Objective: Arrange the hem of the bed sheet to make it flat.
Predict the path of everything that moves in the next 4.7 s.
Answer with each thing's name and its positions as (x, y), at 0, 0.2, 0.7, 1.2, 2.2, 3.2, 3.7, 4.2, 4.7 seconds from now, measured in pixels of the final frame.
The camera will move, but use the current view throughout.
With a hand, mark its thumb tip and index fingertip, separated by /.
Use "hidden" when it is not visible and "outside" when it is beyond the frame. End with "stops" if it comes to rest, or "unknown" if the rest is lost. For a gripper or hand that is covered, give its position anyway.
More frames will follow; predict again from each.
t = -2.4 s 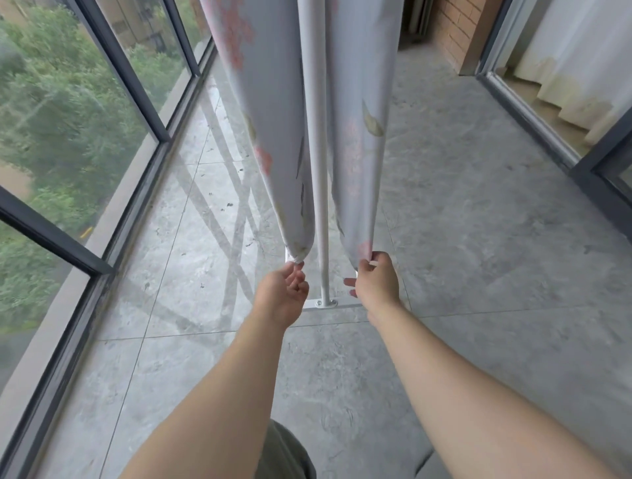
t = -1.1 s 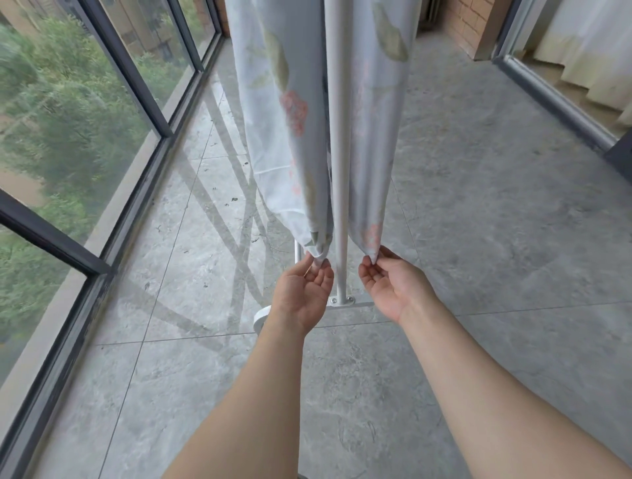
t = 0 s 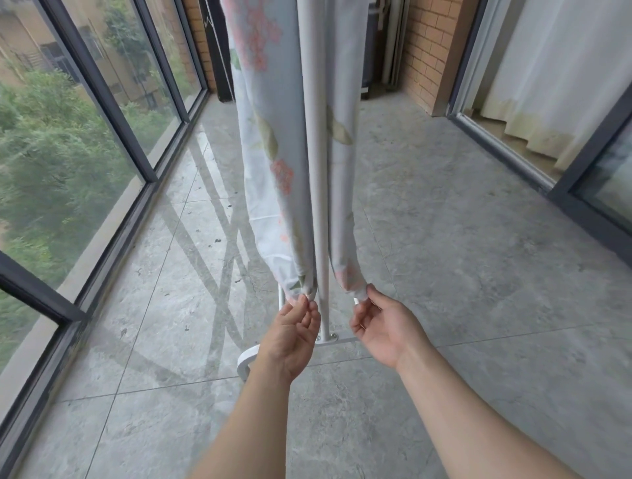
white floral bed sheet: (296, 128) (296, 131) (301, 122) (300, 125) (306, 149) (192, 130) stops
left hand: (308, 298)/(308, 296) (308, 299)/(306, 297) (299, 292)/(307, 291) (308, 293)/(312, 293) (322, 307)/(325, 303) (417, 322)/(426, 327) (451, 149)/(461, 147) (393, 103)/(395, 102) (337, 117)/(335, 114)
right hand: (361, 287)/(356, 289) (357, 293)/(352, 291) (363, 292)/(356, 288) (355, 305)/(353, 298) (324, 309)/(319, 302) (535, 226)/(515, 224) (557, 80)/(536, 83) (466, 52)/(454, 56) (364, 74)/(357, 79)

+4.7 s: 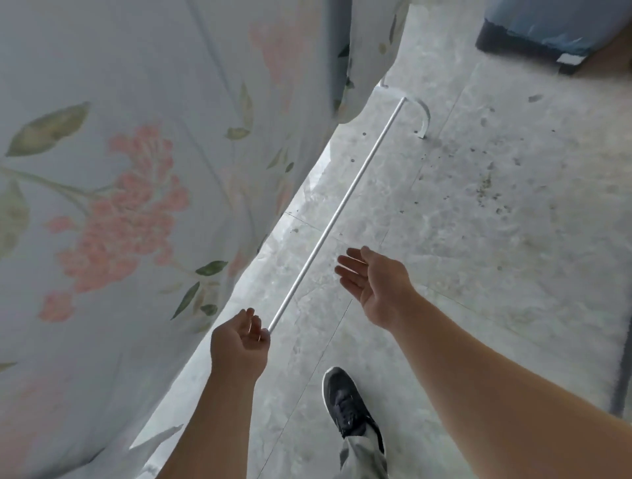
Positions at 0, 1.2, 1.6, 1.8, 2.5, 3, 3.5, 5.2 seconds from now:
white floral bed sheet: (148, 178) (217, 231) (220, 229) (221, 228) (215, 184) (215, 184) (222, 169) hidden
left hand: (255, 314)/(254, 310) (246, 285)/(228, 281) unknown
right hand: (361, 252)/(344, 256) (297, 198)/(287, 185) unknown

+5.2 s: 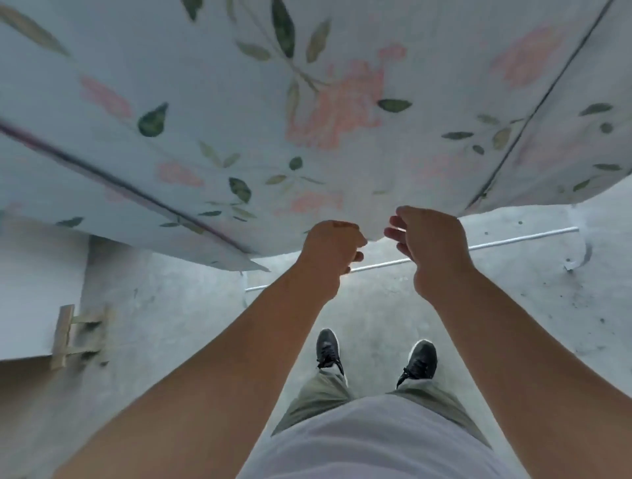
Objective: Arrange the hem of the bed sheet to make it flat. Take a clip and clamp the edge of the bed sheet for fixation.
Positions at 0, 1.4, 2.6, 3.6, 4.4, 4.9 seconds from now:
left hand: (362, 239)/(365, 232) outside outside/(8, 139) outside outside outside
right hand: (401, 220)/(390, 221) outside outside outside outside outside

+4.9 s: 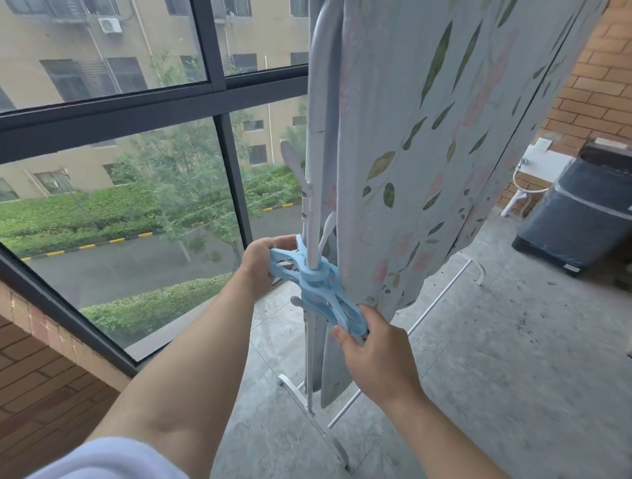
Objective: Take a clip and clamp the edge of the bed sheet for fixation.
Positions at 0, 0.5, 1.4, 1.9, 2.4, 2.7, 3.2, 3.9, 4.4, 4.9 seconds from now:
large light blue plastic clip: (336, 303) (329, 301) (347, 279) (437, 144) outside outside outside outside outside hidden
large light blue plastic clip: (294, 264) (283, 257) (246, 243) hidden hidden outside outside outside outside outside
left hand: (277, 252)/(299, 244) (258, 222)/(265, 243) (213, 212)/(228, 212) outside outside outside outside outside outside outside
right hand: (337, 324)/(345, 314) (328, 319)/(340, 310) (372, 294)/(354, 272) (480, 128)/(435, 123) outside outside outside outside outside outside

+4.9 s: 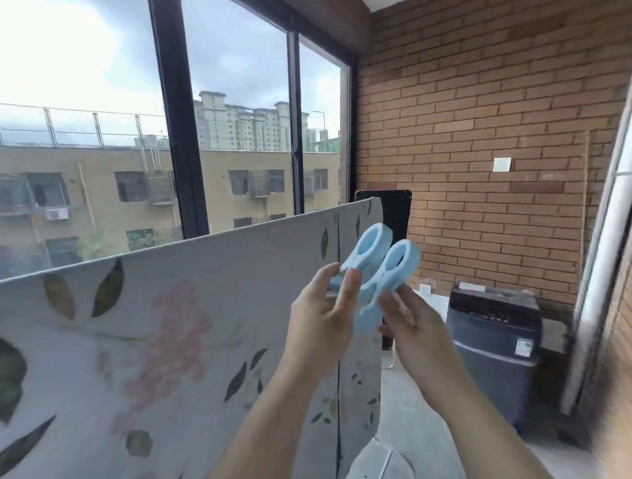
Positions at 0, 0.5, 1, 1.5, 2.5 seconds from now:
white floral bed sheet: (197, 356) (197, 356) (197, 356) (299, 276) (291, 278)
large light blue plastic clip: (373, 277) (407, 210) (405, 192) (383, 187) (365, 194)
left hand: (354, 268)/(357, 272) (403, 211)/(398, 214) (392, 204)/(393, 204) (354, 197)/(355, 202) (356, 194)/(352, 200)
right hand: (382, 288)/(370, 272) (429, 202)/(411, 213) (422, 182)/(418, 182) (384, 168)/(383, 174) (360, 171)/(352, 171)

